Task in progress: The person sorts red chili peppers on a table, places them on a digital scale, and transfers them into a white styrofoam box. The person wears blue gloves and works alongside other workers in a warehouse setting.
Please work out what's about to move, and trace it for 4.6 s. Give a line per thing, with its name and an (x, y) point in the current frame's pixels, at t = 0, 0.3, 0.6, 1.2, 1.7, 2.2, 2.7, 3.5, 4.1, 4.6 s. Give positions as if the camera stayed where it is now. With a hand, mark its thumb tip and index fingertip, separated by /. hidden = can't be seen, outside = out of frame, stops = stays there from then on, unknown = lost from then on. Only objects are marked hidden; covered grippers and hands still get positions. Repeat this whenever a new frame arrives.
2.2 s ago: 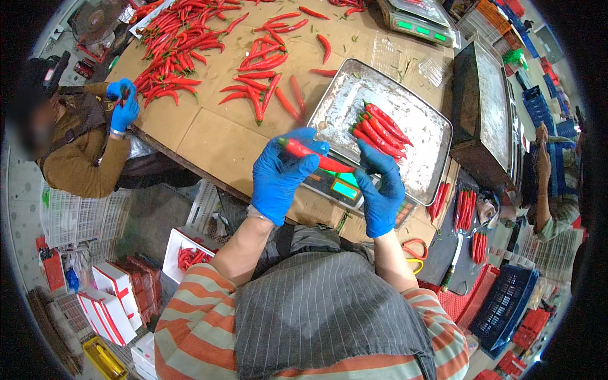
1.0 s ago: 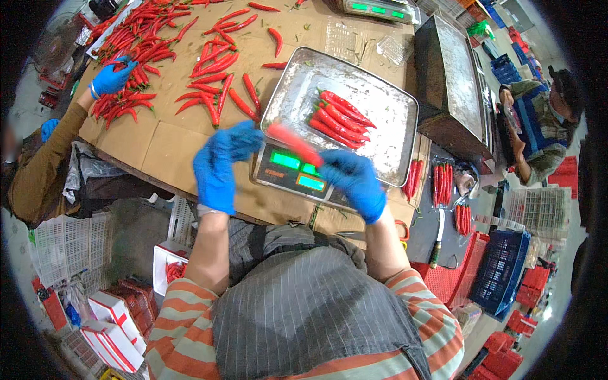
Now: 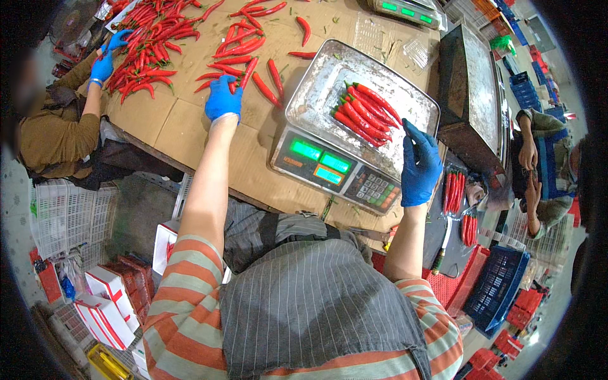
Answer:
red chili pepper: (232, 87) (242, 109) (276, 123) (307, 143) (303, 146) (303, 152) (321, 158) (371, 109) stops
left hand: (239, 90)/(229, 81) (240, 107)/(231, 92) (276, 136)/(271, 109) (294, 143)/(271, 105) (279, 133)/(284, 125) (302, 151)/(283, 119) (249, 136)/(272, 129) (209, 120)/(233, 113) (220, 111)/(241, 103) (334, 93)/(332, 71)
right hand: (407, 139)/(409, 125) (401, 147)/(402, 131) (346, 150)/(343, 133) (341, 152)/(337, 139) (332, 169)/(330, 154) (326, 169)/(331, 147) (339, 175)/(341, 153) (424, 142)/(431, 127) (423, 151)/(426, 140) (408, 140)/(407, 142)

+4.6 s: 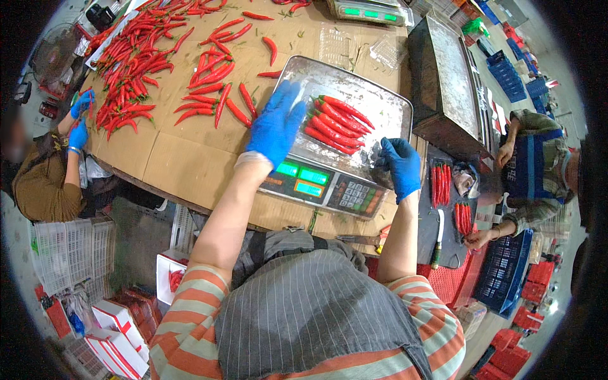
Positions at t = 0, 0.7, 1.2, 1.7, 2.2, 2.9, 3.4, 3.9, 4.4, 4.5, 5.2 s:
red chili pepper: (348, 109) (348, 109) (335, 117) (301, 171) (307, 172) (309, 165) (311, 165) (314, 167) (307, 165) (306, 163) (313, 148)
red chili pepper: (339, 117) (339, 117) (331, 134) (297, 192) (302, 198) (303, 191) (305, 190) (314, 182) (309, 173) (311, 171) (314, 154)
clear plastic tray of red chilies: (337, 125) (340, 127) (328, 142) (299, 196) (304, 199) (304, 192) (306, 191) (312, 192) (309, 190) (311, 188) (312, 172)
left hand: (301, 109)/(296, 88) (328, 118)/(315, 97) (279, 120)/(276, 100) (246, 186)/(252, 161) (255, 189)/(256, 157) (259, 185)/(258, 155) (262, 184)/(258, 153) (269, 185)/(270, 155) (278, 182)/(280, 151) (272, 176)/(280, 151) (262, 163)/(270, 140)
right hand: (383, 142)/(383, 144) (374, 145)/(376, 144) (376, 161)/(380, 156) (360, 196)/(368, 175) (353, 200)/(357, 186) (351, 195)/(355, 182) (350, 200)/(355, 183) (351, 189)/(355, 168) (338, 197)/(335, 182) (351, 188)/(353, 171) (346, 193)/(347, 177)

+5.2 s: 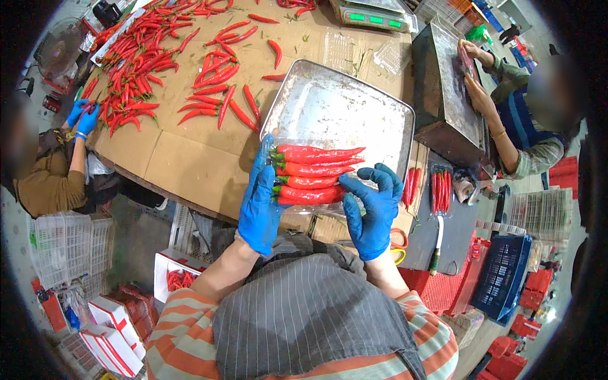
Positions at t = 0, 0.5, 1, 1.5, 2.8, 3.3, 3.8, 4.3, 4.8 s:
red chili pepper: (315, 151) (314, 150) (339, 135) (368, 116) hidden hidden hidden hidden hidden
red chili pepper: (315, 158) (316, 160) (331, 149) (358, 125) hidden hidden hidden hidden hidden
clear plastic tray of red chilies: (313, 175) (313, 177) (328, 157) (352, 131) (459, 82) (466, 82) stops
clear plastic tray: (341, 50) (341, 50) (341, 50) (341, 50) (341, 50) (341, 50) (331, 43) (332, 93) (338, 114)
left hand: (264, 165)/(272, 142) (259, 162)/(272, 140) (236, 148)/(248, 129) (219, 170)/(214, 158) (217, 176)/(215, 165) (221, 175)/(219, 166) (222, 178)/(221, 168) (222, 174)/(222, 165) (222, 173)/(221, 164)
right hand: (346, 197)/(348, 180) (369, 191)/(362, 176) (381, 180)/(369, 169) (396, 168)/(385, 156) (456, 95)/(455, 95) (394, 63)/(396, 58) (349, 56)/(354, 60) (381, 93)/(379, 93) (394, 108)/(394, 93)

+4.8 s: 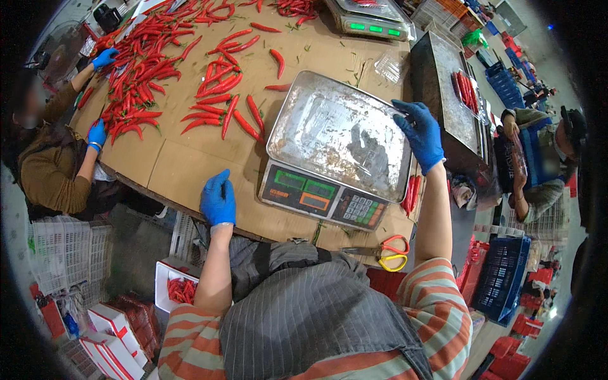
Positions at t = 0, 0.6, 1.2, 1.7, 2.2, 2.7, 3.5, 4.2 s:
curved red chili pepper: (200, 123) (200, 123) (210, 120) (240, 163) (268, 186) (264, 188) (272, 178) (274, 181)
left hand: (227, 182)/(226, 173) (223, 174)/(221, 165) (202, 121)/(204, 114) (238, 159)/(238, 154) (232, 185)/(227, 181) (262, 186)/(246, 155) (172, 161)/(174, 167) (269, 171)/(258, 177)
right hand: (397, 119)/(396, 105) (359, 169)/(355, 155) (318, 207)/(310, 196) (295, 200)/(291, 185) (284, 201)/(275, 195) (284, 205)/(270, 203) (295, 203)/(289, 193) (297, 203)/(287, 197)

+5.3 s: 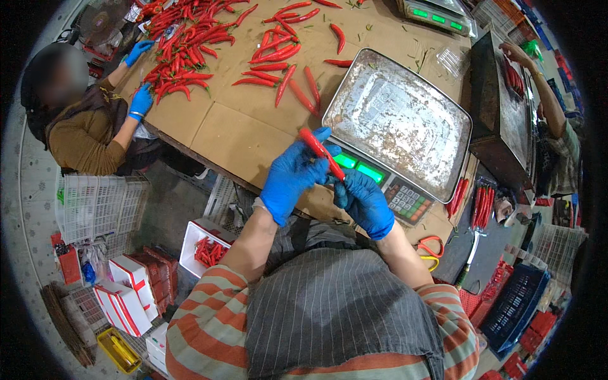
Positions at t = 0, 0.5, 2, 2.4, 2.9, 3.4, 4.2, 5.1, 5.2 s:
curved red chili pepper: (323, 154) (322, 152) (319, 163) (316, 148) (344, 166) (380, 161) (403, 155) (390, 134) (390, 134)
left hand: (317, 147)/(325, 136) (314, 153)/(311, 155) (302, 129)/(329, 118) (318, 163)/(321, 158) (330, 187)/(320, 177) (217, 152)/(209, 142) (286, 166)/(285, 156) (305, 97)/(291, 83) (310, 93)/(291, 75)
right hand: (349, 179)/(337, 178) (342, 180)/(336, 173) (329, 200)/(327, 184) (365, 172)/(365, 160) (339, 178)/(335, 162) (394, 158)/(374, 149) (404, 154)/(391, 145) (409, 144)/(407, 134) (408, 155)/(406, 143)

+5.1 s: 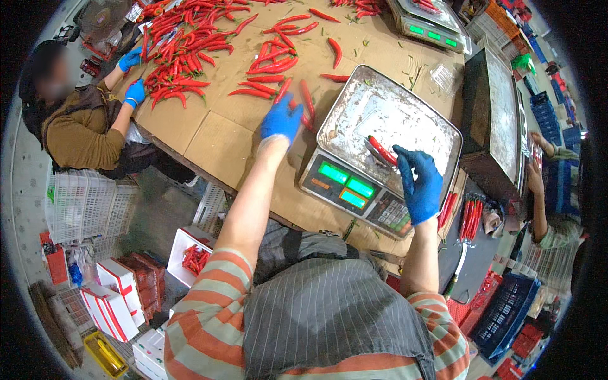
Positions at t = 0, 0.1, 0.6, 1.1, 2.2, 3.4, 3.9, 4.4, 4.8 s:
red chili pepper: (306, 121) (302, 115) (304, 138) (312, 160) (392, 142) (393, 148) stops
red chili pepper: (308, 98) (308, 98) (308, 98) (308, 98) (308, 98) (309, 149) (318, 164) (329, 169) (352, 153)
left hand: (300, 110)/(287, 96) (305, 106)/(287, 88) (285, 125)/(287, 117) (332, 175)/(332, 168) (286, 129)/(288, 127) (325, 162)/(318, 143) (304, 144)/(299, 128) (335, 158)/(318, 145) (309, 137)/(313, 138)
right hand: (401, 160)/(399, 150) (398, 171)/(397, 160) (342, 197)/(346, 172) (344, 187)/(334, 189) (408, 158)/(407, 148) (339, 186)/(343, 171) (355, 197)/(339, 199) (343, 194)/(339, 188) (376, 176)/(376, 167)

